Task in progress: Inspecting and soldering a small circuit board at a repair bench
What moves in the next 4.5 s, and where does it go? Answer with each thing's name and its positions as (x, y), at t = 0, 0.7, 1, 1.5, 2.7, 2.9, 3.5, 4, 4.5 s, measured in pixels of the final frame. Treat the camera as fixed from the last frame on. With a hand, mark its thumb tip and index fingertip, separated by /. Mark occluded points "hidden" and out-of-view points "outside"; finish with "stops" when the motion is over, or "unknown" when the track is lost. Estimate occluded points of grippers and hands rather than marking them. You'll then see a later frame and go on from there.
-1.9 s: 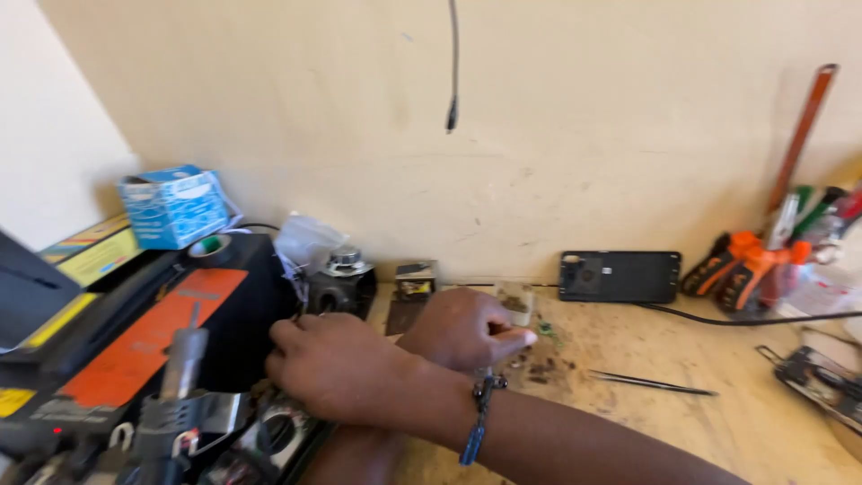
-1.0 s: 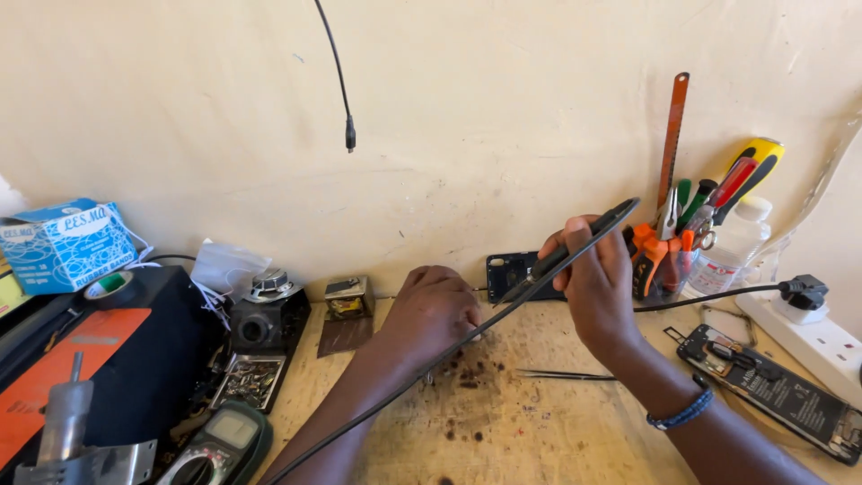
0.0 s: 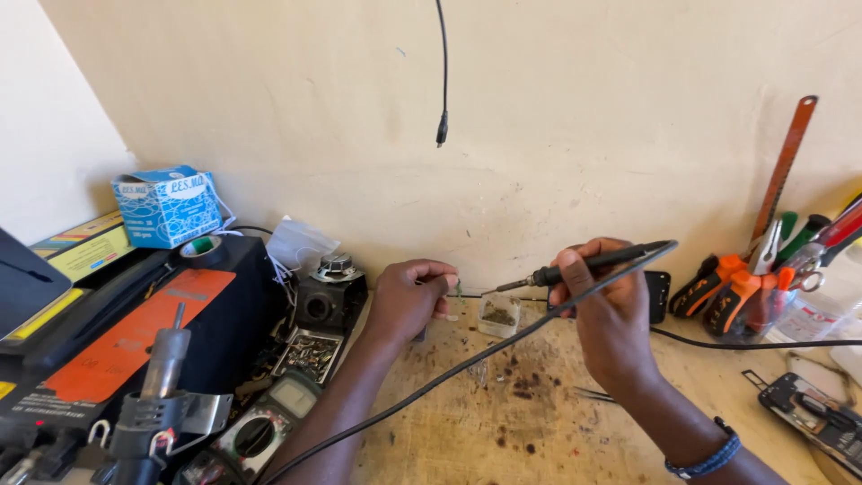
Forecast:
black soldering iron: (566, 272) (544, 288) (541, 295) stops
right hand: (569, 254)/(577, 257) (520, 289)/(541, 280) (517, 297)/(535, 288) (515, 302)/(529, 289) (513, 296)/(528, 285) stops

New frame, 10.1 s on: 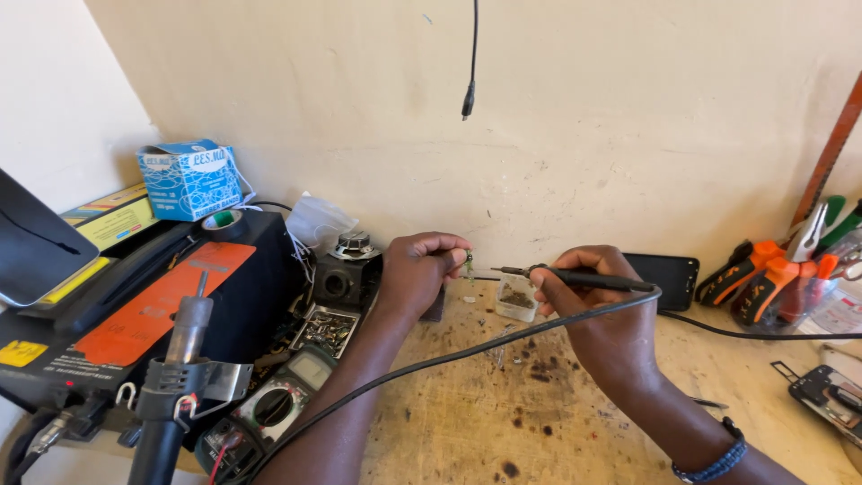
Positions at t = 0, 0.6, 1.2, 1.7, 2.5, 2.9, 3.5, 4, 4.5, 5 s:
small green circuit board: (469, 265) (482, 258) (495, 248) (498, 252) (498, 255) (499, 255) (497, 254) (481, 254) (473, 267) (474, 272)
left hand: (464, 255)/(467, 246) (468, 245)/(475, 239) (486, 260)/(486, 245) (489, 264)/(488, 249) (490, 268)/(491, 250) (490, 267)/(491, 250) (489, 269)/(487, 251) (470, 242)/(474, 252) (470, 250)/(479, 255) (471, 254)/(479, 253)

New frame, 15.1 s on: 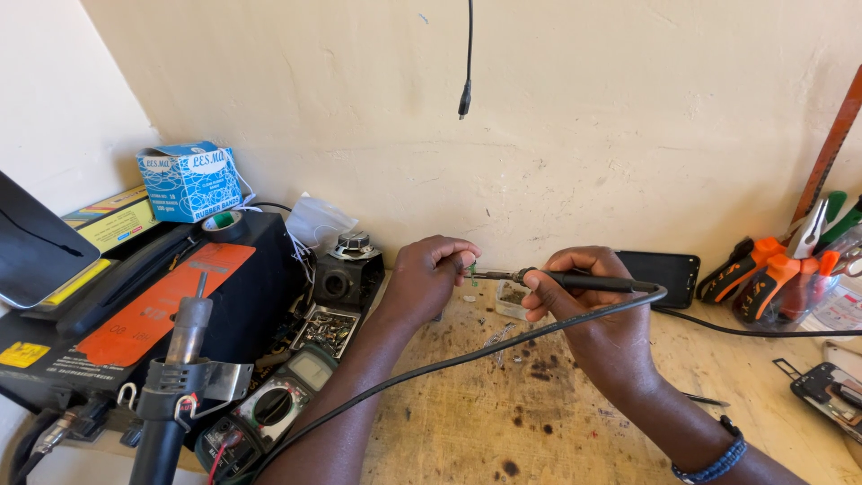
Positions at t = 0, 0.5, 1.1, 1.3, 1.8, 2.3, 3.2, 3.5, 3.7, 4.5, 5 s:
black soldering iron: (552, 279) (553, 279) (564, 276) (563, 276) (560, 279) (562, 280) (578, 275) (568, 279) (567, 279) (564, 278) (560, 279)
small green circuit board: (471, 271) (473, 271) (473, 267) (474, 267) (472, 268) (475, 267) (479, 254) (479, 254) (478, 251) (483, 255) (483, 256)
left hand: (468, 255)/(476, 250) (471, 255)/(477, 251) (469, 253)/(475, 247) (469, 253)/(475, 248) (468, 250)/(475, 244) (471, 251)/(477, 245) (472, 274)/(474, 257) stops
right hand: (538, 279)/(547, 272) (530, 273)/(547, 270) (535, 270)/(552, 265) (539, 270)/(550, 265) (536, 273)/(549, 267) (538, 277)/(556, 273) (552, 266)/(569, 263) (541, 274)/(560, 270) stops

